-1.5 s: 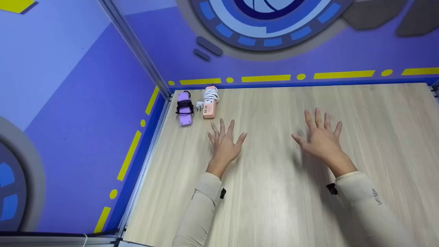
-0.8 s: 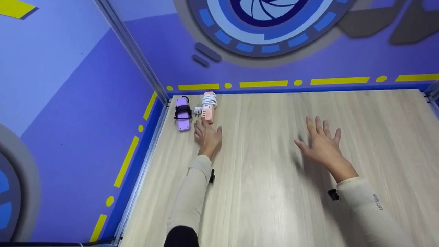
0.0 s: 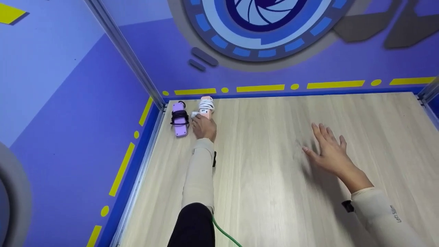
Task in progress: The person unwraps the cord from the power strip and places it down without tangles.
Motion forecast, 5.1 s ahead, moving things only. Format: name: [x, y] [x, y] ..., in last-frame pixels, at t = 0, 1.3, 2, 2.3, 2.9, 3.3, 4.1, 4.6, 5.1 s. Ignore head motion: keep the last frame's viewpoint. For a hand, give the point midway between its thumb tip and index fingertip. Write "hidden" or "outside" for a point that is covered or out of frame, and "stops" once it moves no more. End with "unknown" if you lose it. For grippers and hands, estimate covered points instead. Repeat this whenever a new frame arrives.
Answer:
pink power strip with white cord: [205, 111] [225, 117] [251, 125] [253, 126] [259, 129] [259, 132] [256, 137] [243, 131] [231, 128]
left hand: [208, 120] [224, 128] [248, 137] [251, 140] [256, 142] [257, 144] [253, 148] [243, 142] [232, 139]
right hand: [310, 138] [299, 141] [283, 141] [275, 139] [271, 142] [273, 145] [287, 134] [298, 143] [303, 158]

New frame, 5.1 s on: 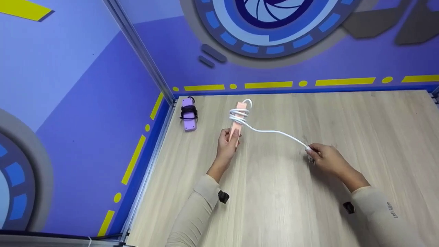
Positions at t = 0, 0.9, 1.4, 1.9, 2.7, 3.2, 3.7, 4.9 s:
pink power strip with white cord: [237, 122] [242, 123] [250, 122] [252, 124] [252, 127] [255, 131] [256, 134] [258, 137]
left hand: [239, 133] [241, 135] [249, 133] [252, 136] [252, 138] [254, 142] [255, 145] [256, 148]
right hand: [308, 154] [308, 156] [305, 150] [285, 140] [267, 144] [272, 139] [277, 133] [286, 135]

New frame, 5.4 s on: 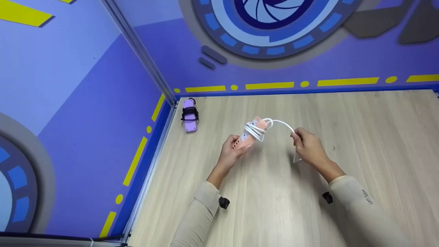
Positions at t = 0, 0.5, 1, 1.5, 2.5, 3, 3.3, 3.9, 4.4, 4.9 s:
pink power strip with white cord: [250, 134] [243, 131] [243, 130] [242, 130] [251, 133] [251, 134] [251, 135] [252, 138] [254, 140] [255, 140]
right hand: [294, 138] [299, 143] [295, 144] [293, 137] [262, 146] [263, 145] [263, 144] [267, 140] [275, 134] [285, 130]

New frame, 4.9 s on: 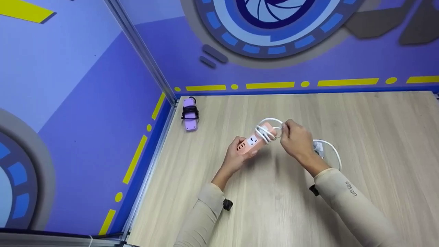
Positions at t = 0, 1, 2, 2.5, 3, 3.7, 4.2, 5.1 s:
pink power strip with white cord: [256, 139] [243, 134] [247, 131] [250, 129] [250, 130] [248, 134] [248, 136] [244, 134]
left hand: [255, 149] [242, 145] [247, 142] [250, 140] [249, 141] [249, 145] [248, 146] [244, 144]
right hand: [285, 129] [301, 138] [279, 133] [268, 138] [270, 137] [272, 131] [276, 126] [290, 130]

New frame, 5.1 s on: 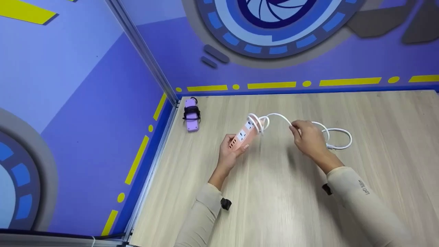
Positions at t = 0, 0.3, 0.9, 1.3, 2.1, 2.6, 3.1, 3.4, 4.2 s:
pink power strip with white cord: [246, 134] [243, 131] [239, 127] [241, 129] [249, 132] [251, 132] [249, 135] stops
right hand: [293, 129] [301, 134] [312, 140] [309, 141] [272, 138] [274, 137] [279, 131] [284, 131] [304, 137]

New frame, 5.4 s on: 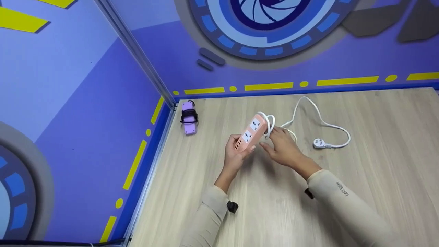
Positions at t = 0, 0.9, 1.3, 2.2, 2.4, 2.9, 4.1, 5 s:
pink power strip with white cord: [251, 134] [248, 135] [246, 137] [234, 136] [236, 136] [236, 135] [232, 139] [232, 138]
left hand: [252, 144] [248, 146] [247, 147] [234, 145] [235, 145] [234, 144] [310, 166] [323, 153]
right hand: [264, 138] [270, 139] [276, 137] [303, 130] [300, 131] [304, 127] [328, 136] [323, 136]

